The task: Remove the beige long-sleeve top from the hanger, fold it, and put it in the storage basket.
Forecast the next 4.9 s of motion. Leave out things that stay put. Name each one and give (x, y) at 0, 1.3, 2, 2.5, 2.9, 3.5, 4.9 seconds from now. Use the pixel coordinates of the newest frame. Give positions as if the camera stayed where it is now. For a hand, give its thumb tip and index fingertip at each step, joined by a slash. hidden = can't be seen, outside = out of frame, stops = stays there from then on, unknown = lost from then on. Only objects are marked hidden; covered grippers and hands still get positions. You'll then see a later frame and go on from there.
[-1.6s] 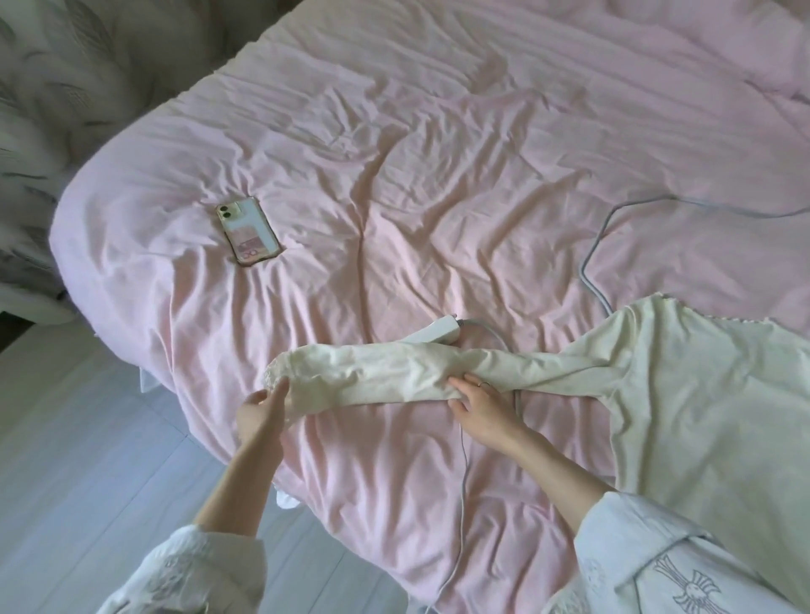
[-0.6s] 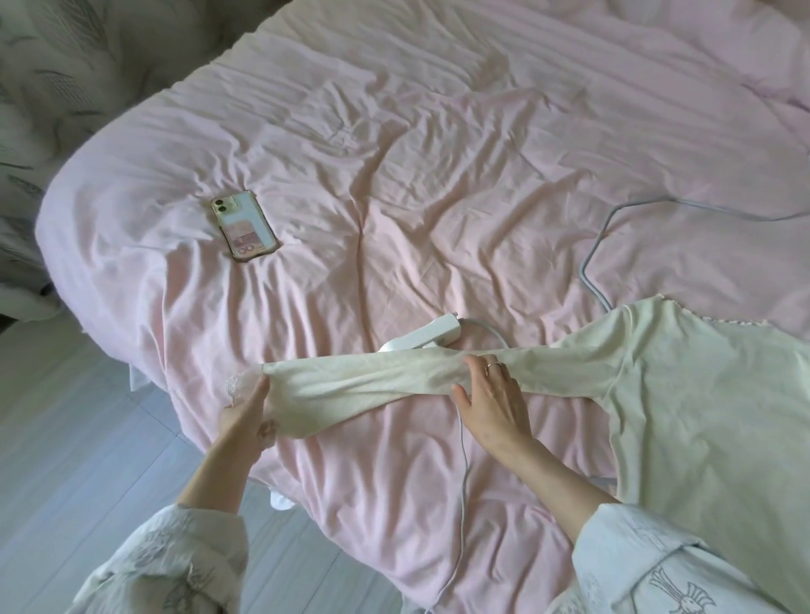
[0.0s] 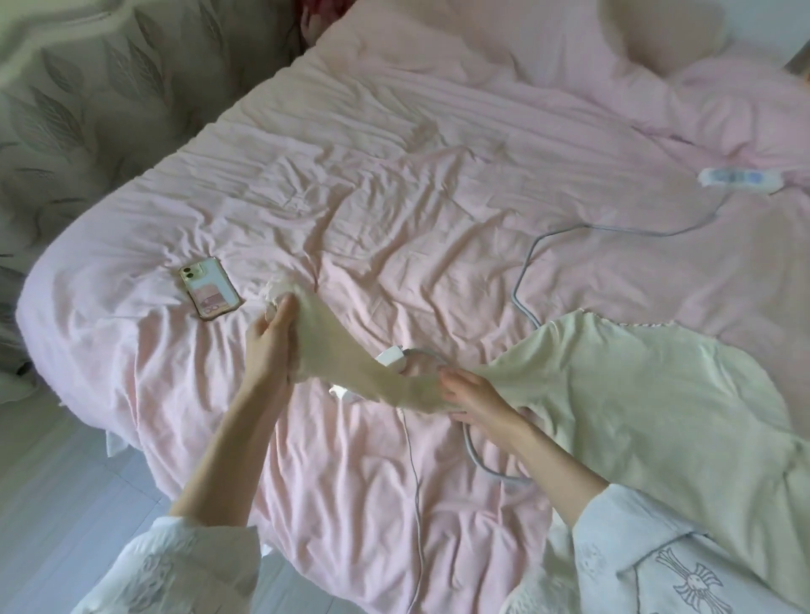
beige long-sleeve top: (658, 424) (663, 493) (664, 459) (631, 455) (623, 453) (727, 472) (640, 478)
left hand: (293, 299)/(306, 307) (782, 498)/(781, 468) (809, 486)/outside (787, 470)/(788, 455) (776, 468)/(782, 454) (705, 384)/(711, 393) (546, 456)/(525, 442)
right hand: (439, 371)/(430, 372) outside outside outside outside outside (707, 514)/(711, 488)

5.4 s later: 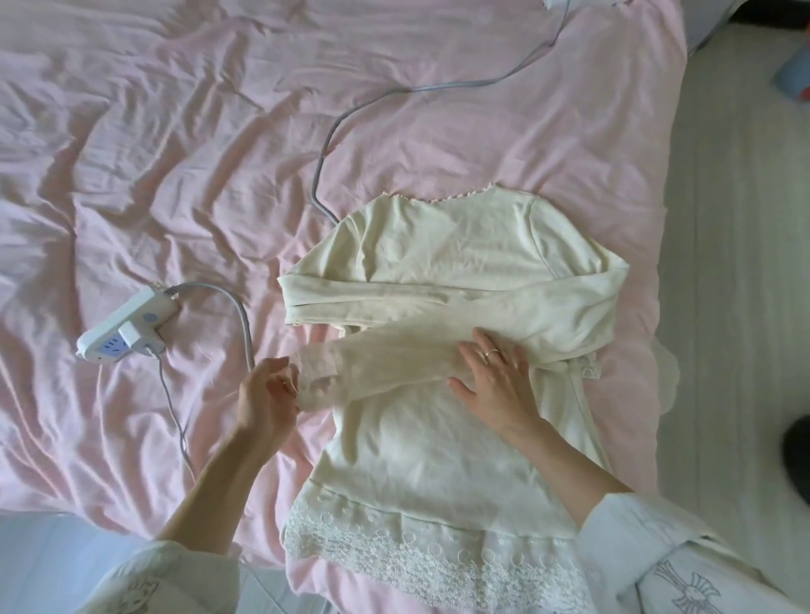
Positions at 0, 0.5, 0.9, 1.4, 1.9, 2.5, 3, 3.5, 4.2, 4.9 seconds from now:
beige long-sleeve top: (443, 380) (447, 373) (447, 380) (455, 382) (450, 417) (461, 363) (460, 292) (455, 287) (530, 286) (540, 292)
left hand: (293, 363)/(292, 378) (321, 381)/(325, 383) (326, 426)/(331, 440) (360, 501)/(352, 503) (319, 542)/(318, 558) (281, 371)/(286, 392) (335, 272)/(338, 274) (326, 289)/(321, 317) (554, 327)/(563, 310) (512, 265)/(492, 293)
right hand: (452, 384)/(463, 354) (460, 408)/(460, 379) (506, 441)/(501, 423) (574, 492)/(592, 512) (592, 570)/(597, 579) (679, 413)/(677, 421) (570, 240)/(552, 246) (459, 338)/(449, 320) (629, 260)/(562, 275) (604, 285)/(595, 292)

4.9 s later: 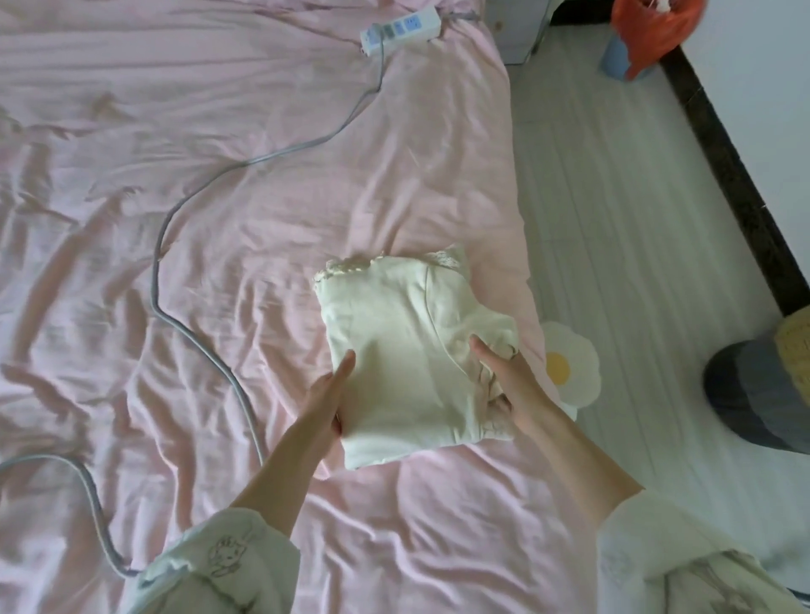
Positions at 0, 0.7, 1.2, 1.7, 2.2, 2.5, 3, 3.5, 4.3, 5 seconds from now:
beige long-sleeve top: (411, 354) (607, 416) hidden hidden hidden outside outside outside outside outside
left hand: (363, 346)/(367, 366) (457, 378)/(462, 330) unknown
right hand: (462, 339)/(461, 342) outside/(747, 365) unknown

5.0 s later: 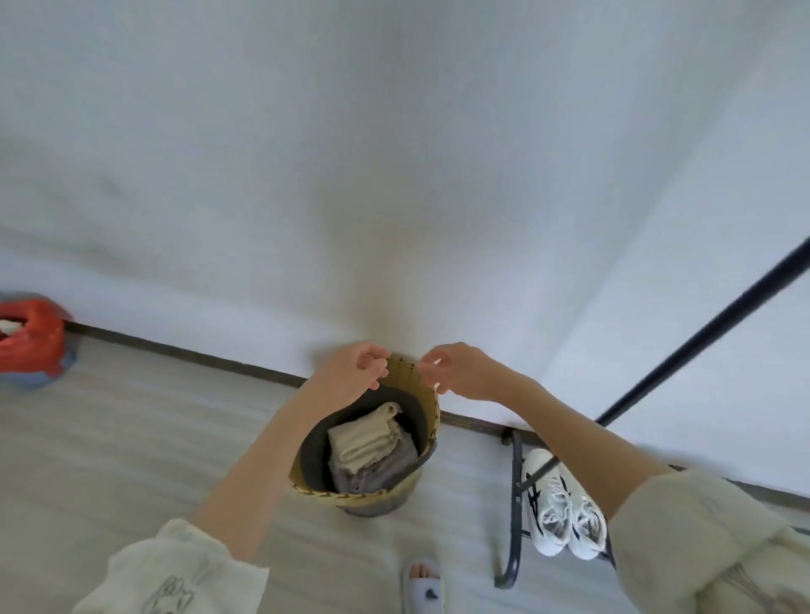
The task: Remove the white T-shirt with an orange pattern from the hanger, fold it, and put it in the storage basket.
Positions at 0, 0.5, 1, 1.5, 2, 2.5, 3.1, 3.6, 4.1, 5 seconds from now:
left hand: (384, 357)/(392, 354) (685, 434)/(713, 435) unknown
right hand: (420, 365)/(419, 373) outside unknown

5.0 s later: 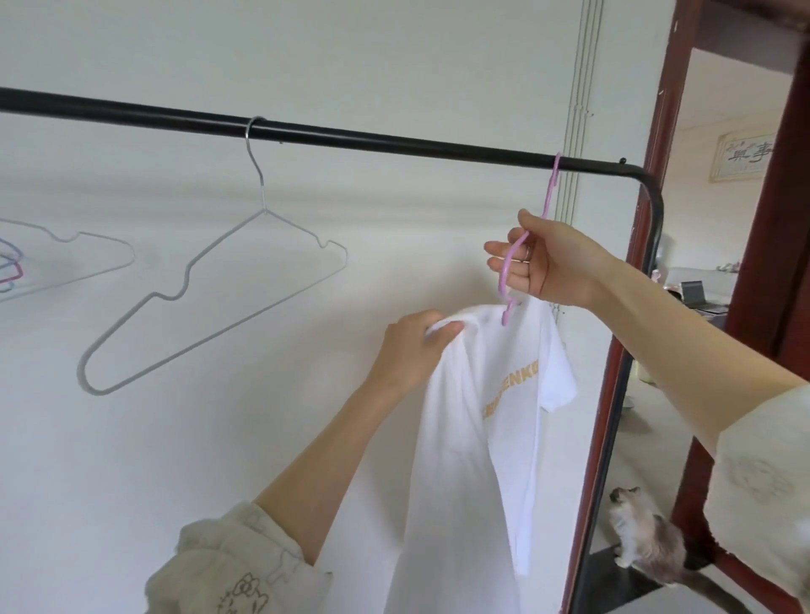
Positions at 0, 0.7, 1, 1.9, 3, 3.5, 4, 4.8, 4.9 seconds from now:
white T-shirt with orange pattern: (475, 456) (463, 476) (440, 515) outside hidden hidden hidden hidden hidden
pink plastic hanger: (525, 247) (622, 242) (598, 264) (598, 264) hidden hidden hidden hidden hidden
left hand: (464, 320)/(436, 344) (470, 338)/(462, 352) (460, 370)/(462, 376) outside unknown
right hand: (516, 212)/(519, 236) (685, 279)/(635, 262) (582, 327)/(577, 326) outside/(45, 595) unknown

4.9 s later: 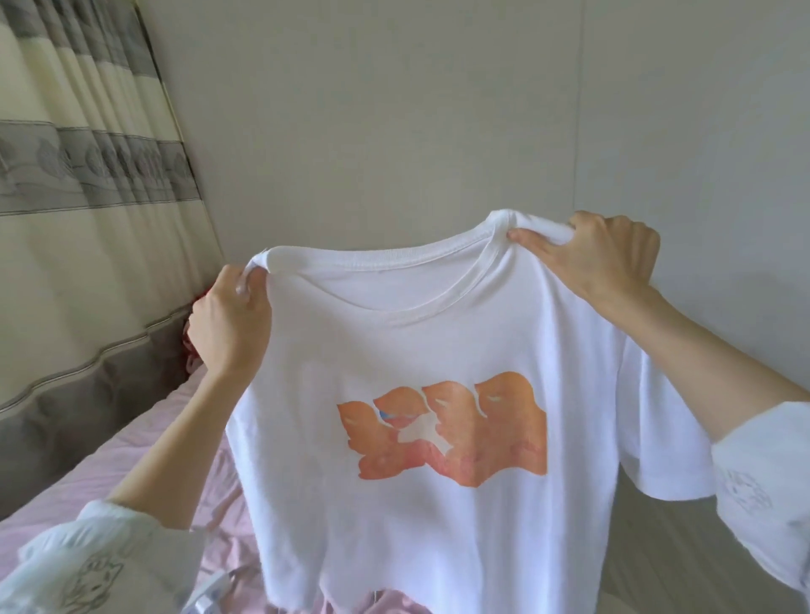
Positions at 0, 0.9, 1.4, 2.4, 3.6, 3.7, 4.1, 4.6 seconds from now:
white T-shirt with orange pattern: (443, 443) (416, 533) (416, 533) (436, 606) outside stops
left hand: (247, 267)/(246, 294) (347, 446)/(350, 443) (347, 543)/(354, 540) outside outside outside outside (304, 565)/(307, 563)
right hand: (513, 230)/(580, 254) (455, 429)/(473, 422) (432, 526)/(443, 520) outside outside outside outside (365, 547)/(370, 530)

